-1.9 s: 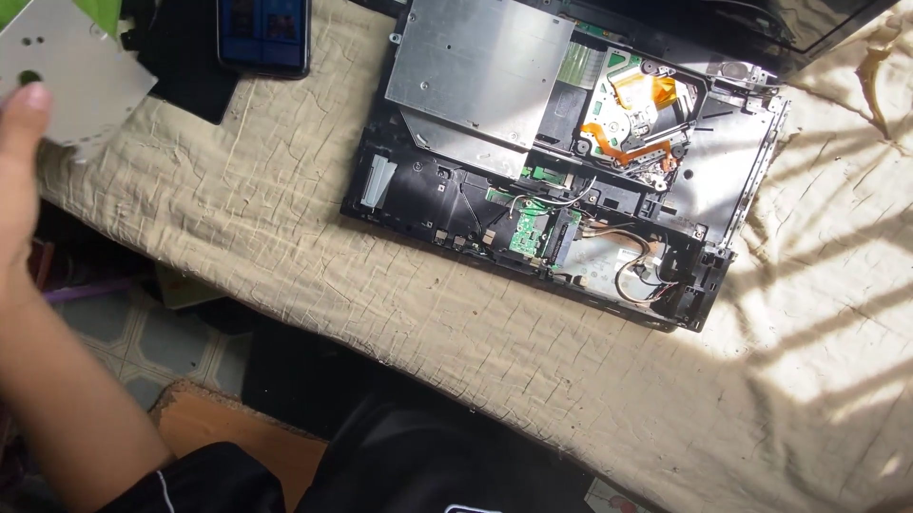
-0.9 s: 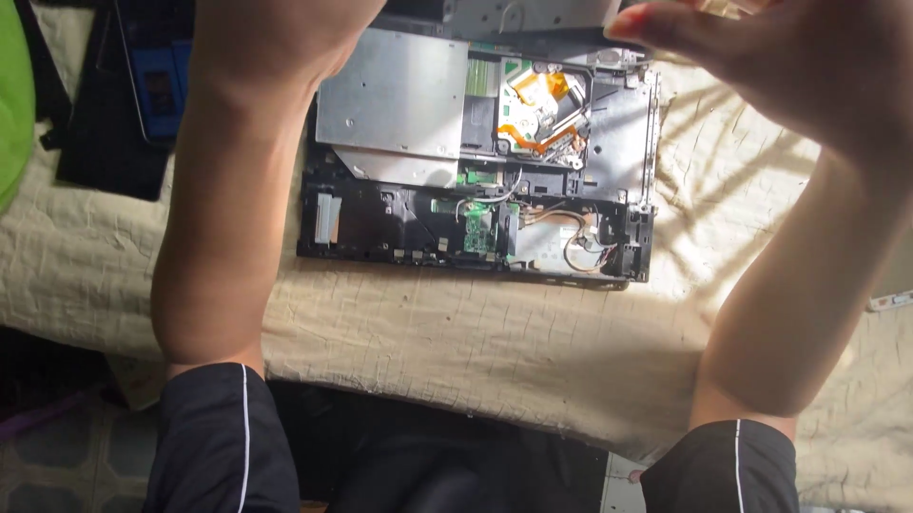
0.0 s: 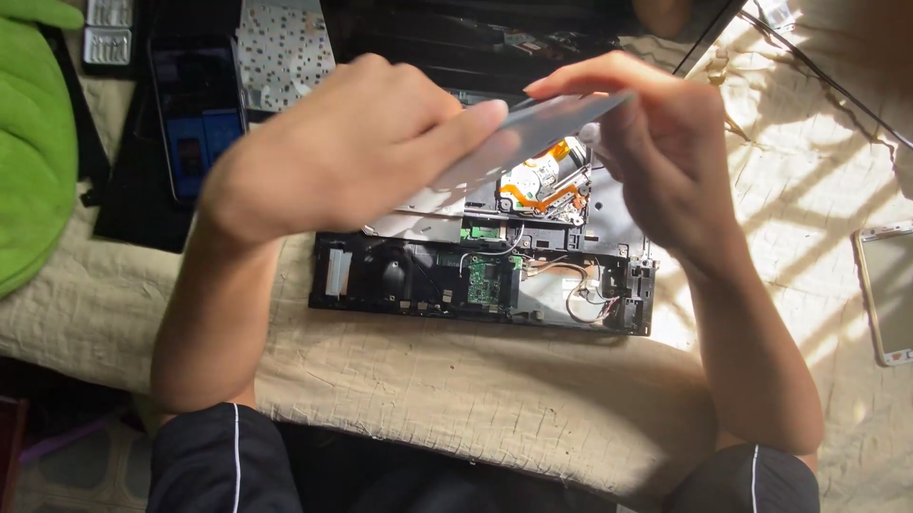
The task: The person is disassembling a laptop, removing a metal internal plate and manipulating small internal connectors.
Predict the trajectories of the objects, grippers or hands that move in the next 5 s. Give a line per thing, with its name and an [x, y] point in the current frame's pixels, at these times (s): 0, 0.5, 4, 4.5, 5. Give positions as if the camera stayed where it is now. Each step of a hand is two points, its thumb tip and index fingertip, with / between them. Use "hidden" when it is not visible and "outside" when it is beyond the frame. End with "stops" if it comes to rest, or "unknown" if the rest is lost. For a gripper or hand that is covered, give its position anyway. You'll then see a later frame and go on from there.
small perforated metal plate: [525, 140] [529, 215] hidden hidden [625, 118]
left hand: [503, 107]/[419, 181] [495, 250]/[473, 289] [504, 442]/[547, 455] [483, 465]/[478, 472] [574, 223]/[599, 153]
right hand: [618, 102]/[537, 97] [581, 158]/[575, 205] unknown

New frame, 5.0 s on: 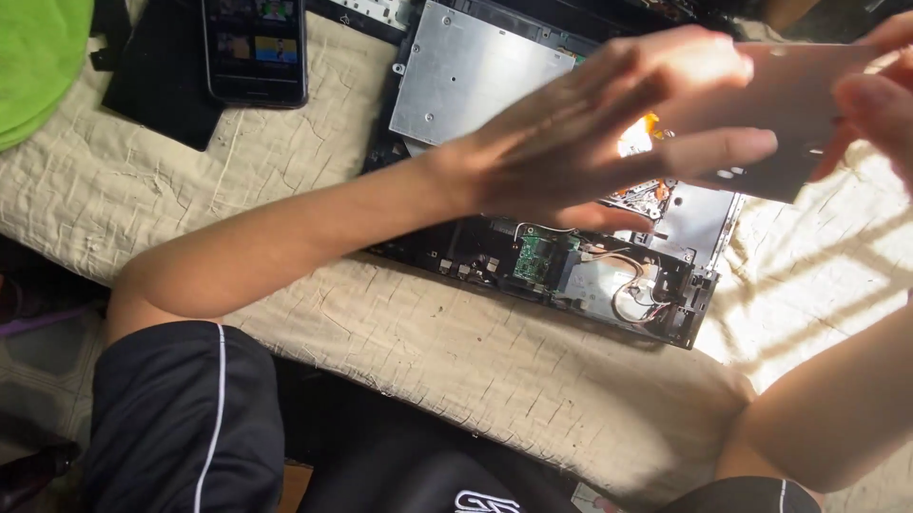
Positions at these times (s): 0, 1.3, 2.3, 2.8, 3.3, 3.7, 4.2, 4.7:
small perforated metal plate: [763, 117] [718, 94] [751, 54] [692, 87] [672, 91] [686, 93] [668, 84] [697, 82]
left hand: [656, 220]/[752, 153] [675, 167]/[665, 22] [648, 164]/[693, 50] [646, 157]/[666, 87] [649, 156]/[650, 83] [672, 149]/[677, 59] [642, 71]/[641, 25] [643, 96]/[679, 29]
right hand: [830, 77]/[835, 55] [818, 49]/[791, 71] [749, 112]/[769, 138] [711, 136]/[707, 190] [715, 145]/[719, 183] [728, 165]/[707, 180] [721, 143]/[683, 160] [770, 128]/[740, 126]

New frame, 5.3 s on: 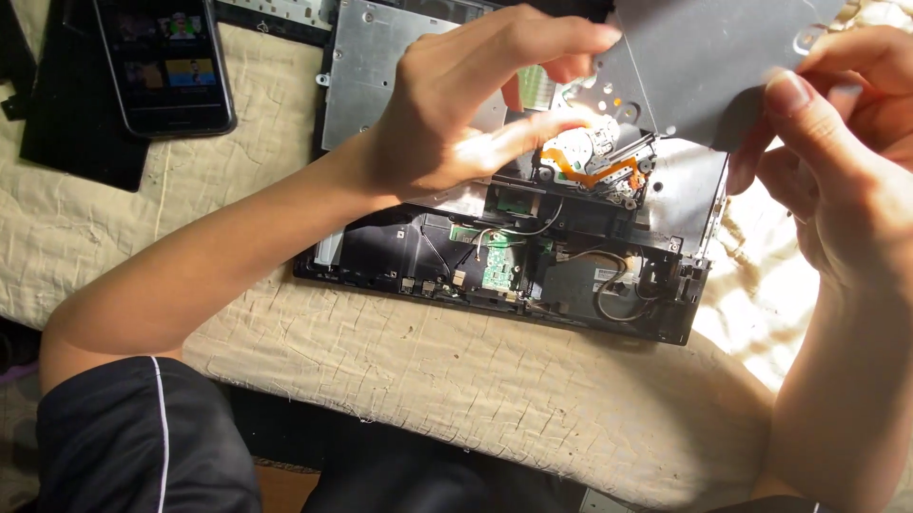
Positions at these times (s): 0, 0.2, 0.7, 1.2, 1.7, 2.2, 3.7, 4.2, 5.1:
small perforated metal plate: [713, 60] [685, 73] [701, 127] [611, 160] [632, 113] [757, 115] [607, 120] [606, 127] [597, 132]
white-handled screwdriver: [840, 103] [824, 99] hidden hidden hidden hidden [742, 112] [721, 128] [708, 129]
left hand: [599, 117]/[594, 47] [595, 112]/[587, 90] [579, 193]/[539, 177] [592, 240]/[636, 111] [585, 194]/[587, 47] [581, 201]/[577, 158] [579, 188]/[591, 69] [560, 206]/[601, 75] [563, 206]/[580, 115]
right hand: [784, 85]/[802, 63] [757, 85]/[778, 51] [792, 137]/[786, 91] [684, 141]/[660, 105] [734, 77]/[750, 117] [867, 121]/[834, 126] [656, 118]/[707, 114] [650, 126]/[674, 111] [620, 150]/[660, 104]

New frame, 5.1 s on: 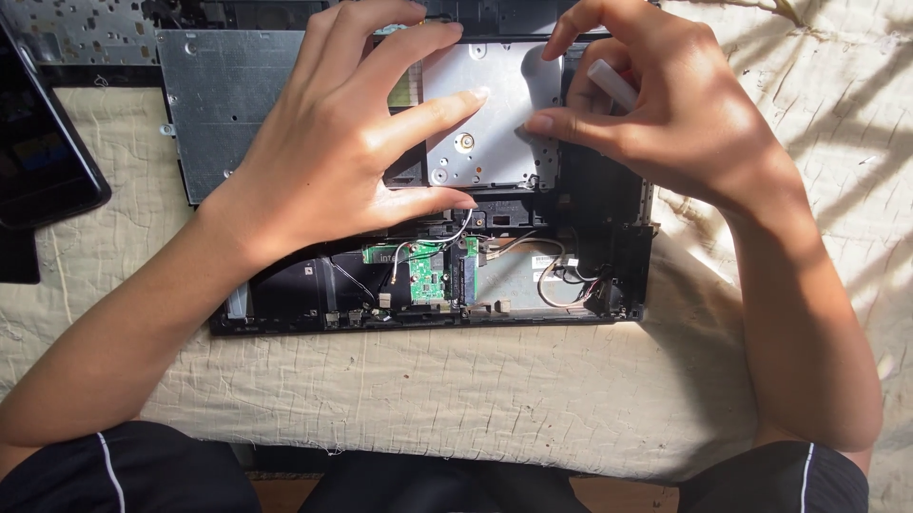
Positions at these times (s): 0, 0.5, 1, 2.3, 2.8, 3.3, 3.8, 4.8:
white-handled screwdriver: [615, 86] [618, 85] [620, 83] [624, 79] [620, 80] [600, 88] [589, 83] hidden
left hand: [479, 204]/[465, 103] [476, 185]/[475, 95] [475, 174]/[491, 103] [469, 182]/[487, 111] [469, 179]/[492, 114] [476, 171]/[488, 118] [474, 155]/[474, 135] [472, 165]/[456, 146]
right hand: [526, 129]/[556, 68] [531, 132]/[508, 44] [540, 136]/[514, 32] [538, 130]/[537, 31] [538, 128]/[539, 36] [541, 135]/[567, 79] [543, 137]/[576, 89] [533, 134]/[551, 92]

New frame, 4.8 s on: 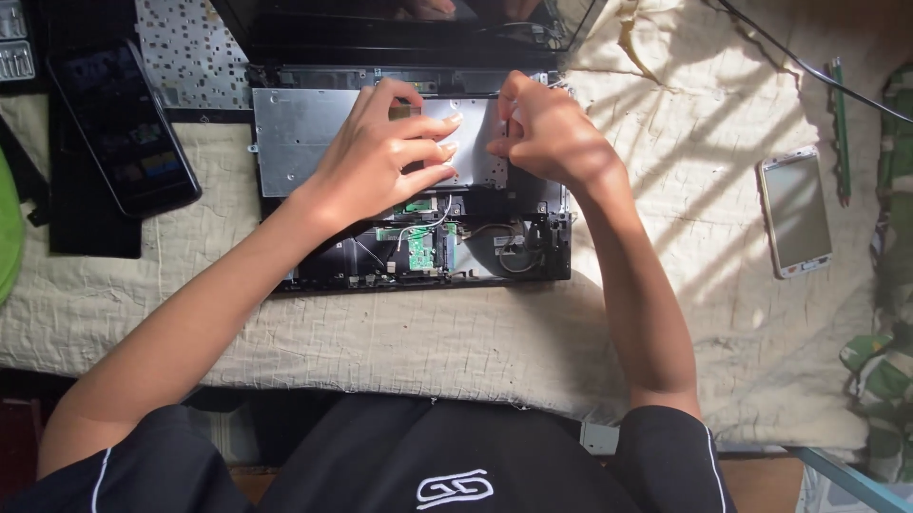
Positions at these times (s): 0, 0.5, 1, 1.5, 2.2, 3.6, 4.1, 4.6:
small perforated metal plate: [465, 143] [465, 134] [465, 131] [463, 131] [462, 131] [462, 135] [464, 134] [472, 112]
white-handled screwdriver: hidden hidden [540, 110] [733, 173] [836, 199] [636, 59] [611, 53] [609, 49]
left hand: [457, 169]/[447, 157] [490, 153]/[470, 155] [511, 189]/[487, 123] [486, 175]/[483, 132] [470, 168]/[482, 128] [498, 176]/[482, 135] [508, 172]/[483, 131] [500, 108]/[480, 81]
right hand: [497, 152]/[507, 125] [498, 142]/[520, 131] [507, 141]/[537, 152] [683, 130]/[660, 206] [803, 136]/[765, 163] [576, 40]/[579, 62] [585, 13]/[570, 51] [561, 17]/[570, 67]

